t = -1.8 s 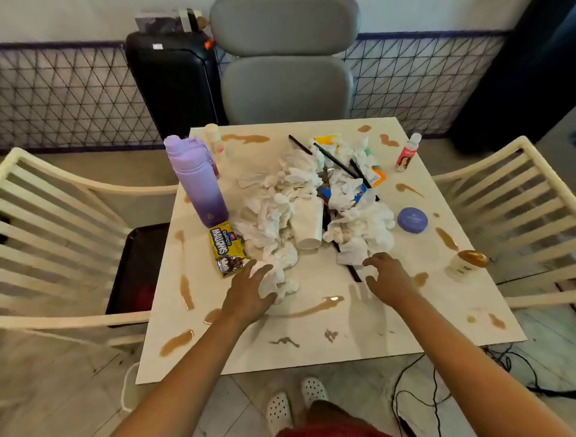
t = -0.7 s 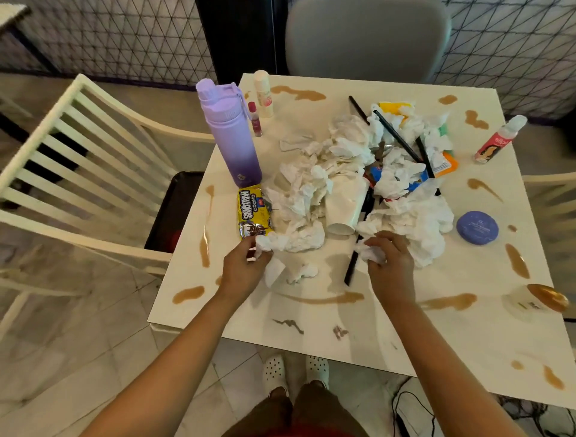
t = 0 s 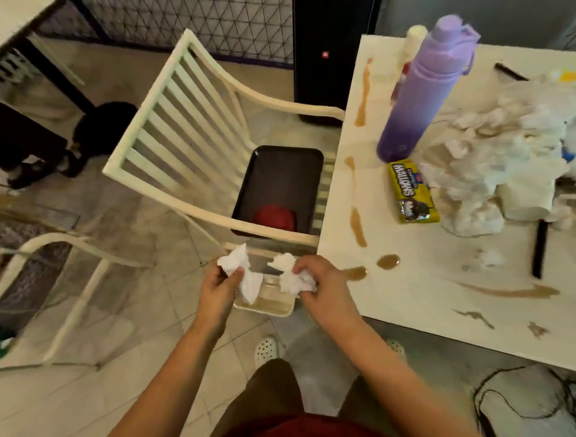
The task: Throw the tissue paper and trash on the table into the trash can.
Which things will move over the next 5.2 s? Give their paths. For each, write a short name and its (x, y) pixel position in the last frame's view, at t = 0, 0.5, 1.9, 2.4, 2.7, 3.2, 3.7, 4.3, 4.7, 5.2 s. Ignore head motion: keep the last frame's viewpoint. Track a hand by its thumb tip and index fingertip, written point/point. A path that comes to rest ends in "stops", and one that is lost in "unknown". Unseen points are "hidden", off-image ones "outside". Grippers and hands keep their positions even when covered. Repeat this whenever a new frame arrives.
crumpled white tissue: (241, 270) (214, 295) (221, 295) hidden hidden hidden hidden hidden hidden hidden
small crumpled white tissue: (293, 277) (256, 305) (239, 298) hidden hidden hidden hidden hidden hidden hidden
yellow snack wrapper: (413, 192) (413, 192) (413, 192) (413, 192) (413, 192) (409, 189) (419, 192) (228, 244) (210, 301) (243, 299)
black straw: (542, 239) (542, 239) (542, 239) (542, 239) (542, 239) (537, 221) (524, 208) (275, 253) (258, 299) (267, 294)
left hand: (239, 268)/(238, 256) (209, 294)/(208, 285) (232, 237)/(236, 233) (382, 206)/(386, 197) (409, 195)/(407, 186) (417, 206)/(409, 182) (413, 213)/(419, 192) (218, 269)/(209, 253) (201, 310)/(204, 296) (237, 299)/(240, 292)
right hand: (301, 288)/(289, 274) (260, 312)/(257, 300) (265, 244)/(263, 231) (443, 222)/(442, 208) (525, 252)/(520, 238) (531, 253)/(528, 234) (513, 260)/(509, 231) (300, 289)/(284, 278) (263, 313)/(256, 306) (272, 301)/(268, 300)

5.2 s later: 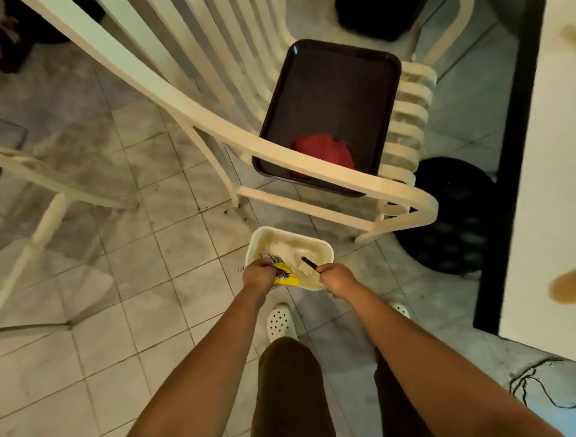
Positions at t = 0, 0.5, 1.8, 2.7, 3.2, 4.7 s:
yellow snack wrapper: (281, 271) (297, 266) stops
white paper cup: outside outside outside outside outside (311, 270)
crumpled white tissue: hidden hidden outside outside outside (268, 271)
left hand: (273, 272)/(276, 260) (278, 272)/(279, 269) outside outside outside (265, 277)/(263, 269)
right hand: (325, 278)/(315, 274) (320, 269)/(321, 264) outside outside outside (317, 292)/(330, 261)

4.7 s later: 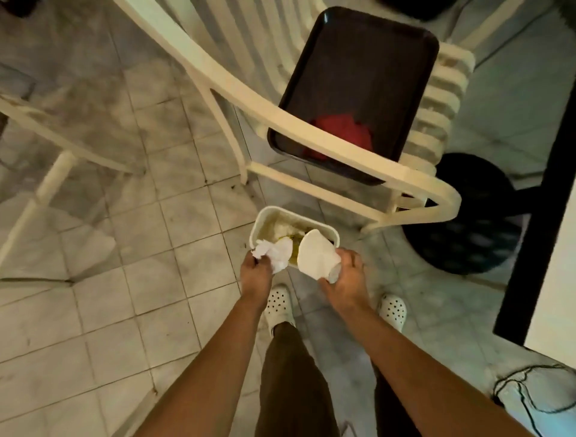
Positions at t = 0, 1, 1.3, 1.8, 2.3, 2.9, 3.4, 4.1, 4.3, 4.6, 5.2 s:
white paper cup: (319, 256) (297, 237) stops
crumpled white tissue: (274, 252) (284, 239) stops
left hand: (269, 258)/(269, 249) (283, 250)/(283, 244) (292, 213)/(299, 197) unknown
right hand: (322, 278)/(338, 248) (310, 253)/(312, 237) (316, 232)/(314, 204) unknown

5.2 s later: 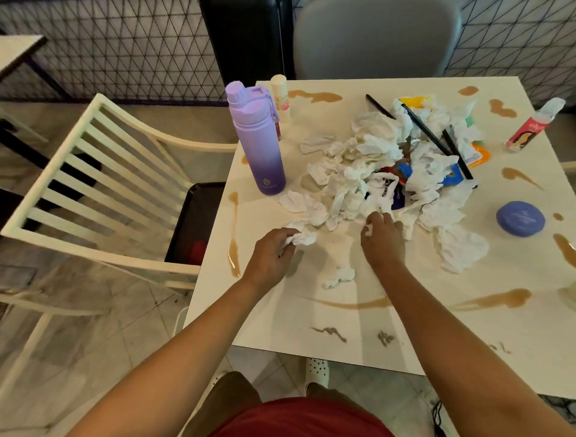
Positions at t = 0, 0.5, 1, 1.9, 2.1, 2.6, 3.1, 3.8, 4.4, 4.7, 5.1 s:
crumpled white tissue: (301, 236) (248, 212) (72, 285) (165, 330) (178, 329) (172, 333) hidden hidden hidden hidden hidden
large crumpled white tissue: (461, 247) (461, 247) (461, 247) (461, 247) (461, 247) (461, 247) (461, 247) (461, 247) (461, 247) (446, 230) (456, 221)
twisted white tissue: (375, 207) (302, 198) (118, 247) (193, 332) (203, 326) (192, 336) hidden hidden hidden hidden hidden
left hand: (292, 243)/(297, 232) (244, 221)/(247, 209) (61, 296)/(54, 287) (161, 337)/(164, 330) (175, 334)/(177, 330) (165, 342)/(169, 337) (86, 289)/(84, 283) (240, 243)/(248, 235) (315, 226)/(315, 201) (314, 224)/(311, 215) (308, 222)/(304, 216)
right hand: (372, 227)/(373, 221) (301, 209)/(304, 204) (112, 267)/(115, 264) (189, 329)/(193, 326) (200, 321)/(204, 320) (199, 328)/(203, 327) (100, 262)/(92, 258) (309, 260)/(312, 248) (438, 248)/(453, 217) (432, 241)/(439, 215) (445, 237)/(448, 232)

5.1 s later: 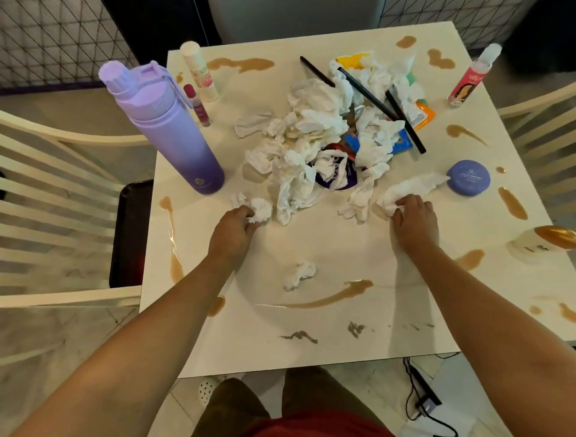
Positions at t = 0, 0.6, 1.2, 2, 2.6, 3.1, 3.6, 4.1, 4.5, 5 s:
large crumpled white tissue: (409, 191) (339, 191) (110, 310) (112, 361) (164, 338) (159, 344) hidden hidden hidden hidden
crumpled white tissue: (254, 207) (249, 219) (77, 310) (73, 376) (135, 357) (144, 356) hidden hidden hidden hidden
left hand: (257, 220)/(252, 212) (240, 224)/(241, 208) (59, 326)/(66, 309) (68, 389)/(63, 381) (133, 366)/(128, 358) (141, 368)/(142, 360) outside/(2, 350) (99, 305)/(108, 294) (258, 247)/(261, 220) (302, 207)/(303, 158)
right hand: (401, 210)/(403, 203) (348, 183)/(351, 201) (85, 288)/(78, 281) (111, 366)/(114, 332) (165, 344)/(165, 328) (164, 355)/(167, 337) (18, 342)/(14, 323) (181, 285)/(175, 270) (337, 248)/(335, 229) (352, 215)/(358, 188)

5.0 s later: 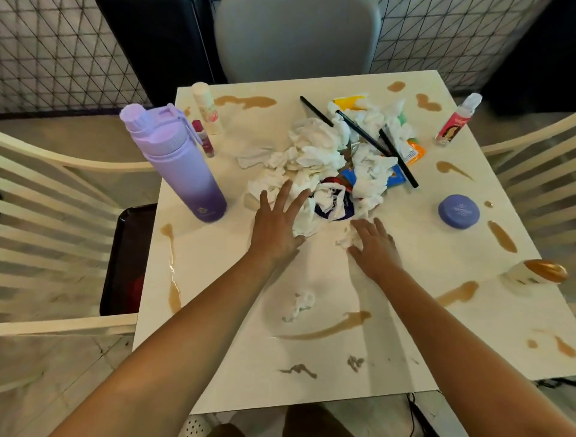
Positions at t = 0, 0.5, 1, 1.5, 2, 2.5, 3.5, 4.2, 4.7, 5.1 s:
crumpled white tissue: (301, 214) (278, 224) (261, 239) (257, 241) (245, 248) (112, 297) (120, 390) (103, 390) hidden hidden
small crumpled white tissue: (353, 234) (354, 234) (342, 245) (301, 279) (296, 270) (126, 337) (147, 382) (125, 380) hidden hidden
small white tissue scrap: (301, 305) (301, 305) (301, 305) (300, 297) (299, 268) (137, 331) (156, 379) (134, 377) hidden hidden
left hand: (302, 237)/(303, 190) (288, 243)/(278, 231) (271, 260)/(266, 244) (271, 259)/(263, 246) (240, 258)/(237, 243) (76, 336)/(75, 315) (106, 403)/(105, 397) (94, 393)/(98, 384) outside (230, 278)/(239, 265)
right hand: (350, 245)/(355, 219) (345, 259)/(355, 254) (348, 254)/(342, 241) (297, 302)/(296, 292) (298, 270)/(290, 280) (135, 349)/(127, 330) (148, 395)/(155, 380) (130, 391)/(135, 378) (12, 326)/(21, 308) (285, 256)/(284, 243)

